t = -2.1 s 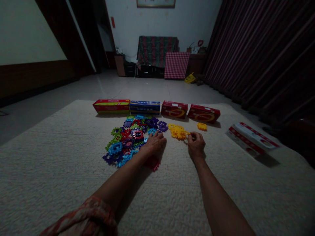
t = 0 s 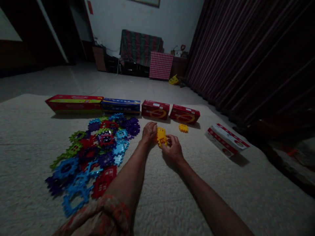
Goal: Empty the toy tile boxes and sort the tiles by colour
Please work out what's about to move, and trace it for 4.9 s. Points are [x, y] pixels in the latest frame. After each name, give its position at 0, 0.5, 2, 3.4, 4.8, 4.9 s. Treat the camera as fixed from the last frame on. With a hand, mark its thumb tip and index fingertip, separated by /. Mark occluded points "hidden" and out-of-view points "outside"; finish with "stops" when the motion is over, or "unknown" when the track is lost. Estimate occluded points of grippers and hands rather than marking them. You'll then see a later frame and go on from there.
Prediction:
yellow gear tile: [162, 140] [165, 141] [181, 127] stops
left hand: [154, 126]/[158, 124] [160, 128]/[161, 131] [148, 126]/[149, 120] [149, 127]/[153, 122] stops
right hand: [162, 144]/[165, 137] [162, 145]/[164, 137] [179, 130]/[183, 124] [184, 132]/[182, 121] [183, 132]/[177, 124] [182, 132]/[176, 122]

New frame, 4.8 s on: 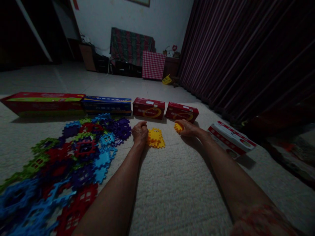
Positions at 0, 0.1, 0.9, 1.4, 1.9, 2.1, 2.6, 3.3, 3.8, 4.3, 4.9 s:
yellow gear tile: hidden hidden [168, 126] [180, 129] stops
right hand: [181, 133]/[174, 123] [181, 132]/[173, 121] [168, 133]/[165, 121] [183, 136]/[180, 124] [183, 135]/[180, 124] [184, 136]/[180, 124] [183, 135]/[180, 125] [185, 136]/[179, 125] [172, 140]/[166, 132] [158, 149]/[154, 142] [164, 143]/[159, 141]

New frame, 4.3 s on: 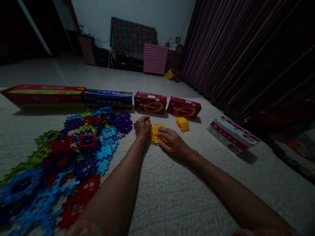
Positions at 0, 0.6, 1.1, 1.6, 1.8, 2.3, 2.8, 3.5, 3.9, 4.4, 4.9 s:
yellow ring tile: [159, 137] [160, 138] [178, 137] [183, 128] [185, 126] [185, 125] [184, 125] [184, 124] [184, 124] [184, 124] hidden
solid yellow square tile: hidden hidden [164, 141] [164, 141] [164, 141] [164, 141] [164, 141] [169, 139] [169, 141] [171, 142] [179, 133]
right hand: [160, 143]/[156, 137] [165, 137]/[161, 136] [181, 132]/[182, 138] unknown

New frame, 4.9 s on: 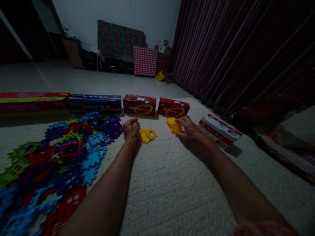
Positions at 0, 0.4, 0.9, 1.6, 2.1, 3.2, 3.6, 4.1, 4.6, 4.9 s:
solid yellow square tile: [168, 133] [174, 126] [172, 123] [172, 123] [172, 123] hidden hidden hidden hidden hidden
yellow square frame tile: [152, 134] [152, 134] [152, 135] [162, 137] [162, 137] [172, 123] stops

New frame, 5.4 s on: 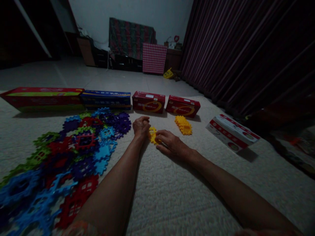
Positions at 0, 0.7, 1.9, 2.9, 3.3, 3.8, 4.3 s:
yellow gear tile: [155, 139] [164, 137] [182, 126] hidden hidden hidden hidden
yellow gear tile: [152, 131] [152, 131] [152, 131] [179, 130] [187, 129] [183, 129] [187, 131]
right hand: [158, 145]/[155, 143] [165, 140]/[161, 132] [183, 137]/[178, 123] unknown

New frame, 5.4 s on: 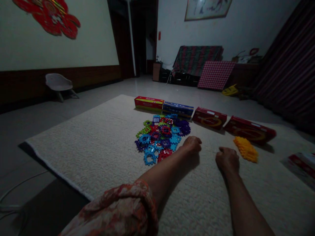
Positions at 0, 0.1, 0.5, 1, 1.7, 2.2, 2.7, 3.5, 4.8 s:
green gear tile: hidden hidden hidden hidden [176, 121] [193, 134] stops
green gear tile: hidden hidden hidden hidden hidden hidden [162, 117] [179, 118] [197, 134]
red ring tile: hidden hidden hidden [168, 132] [175, 135] [186, 144] stops
left hand: [198, 146]/[202, 143] [192, 138]/[197, 136] [167, 120]/[166, 120] [166, 126]/[164, 126] [176, 120]/[176, 116] [183, 119]/[184, 118] [162, 119]/[164, 116] [177, 116]/[177, 120] unknown
right hand: [220, 152]/[219, 148] [220, 152]/[219, 148] [198, 142]/[194, 138] [196, 143]/[193, 140] [207, 140]/[206, 135] [196, 138]/[195, 132] [185, 132]/[183, 129] [198, 137]/[194, 132] [196, 134]/[196, 129]

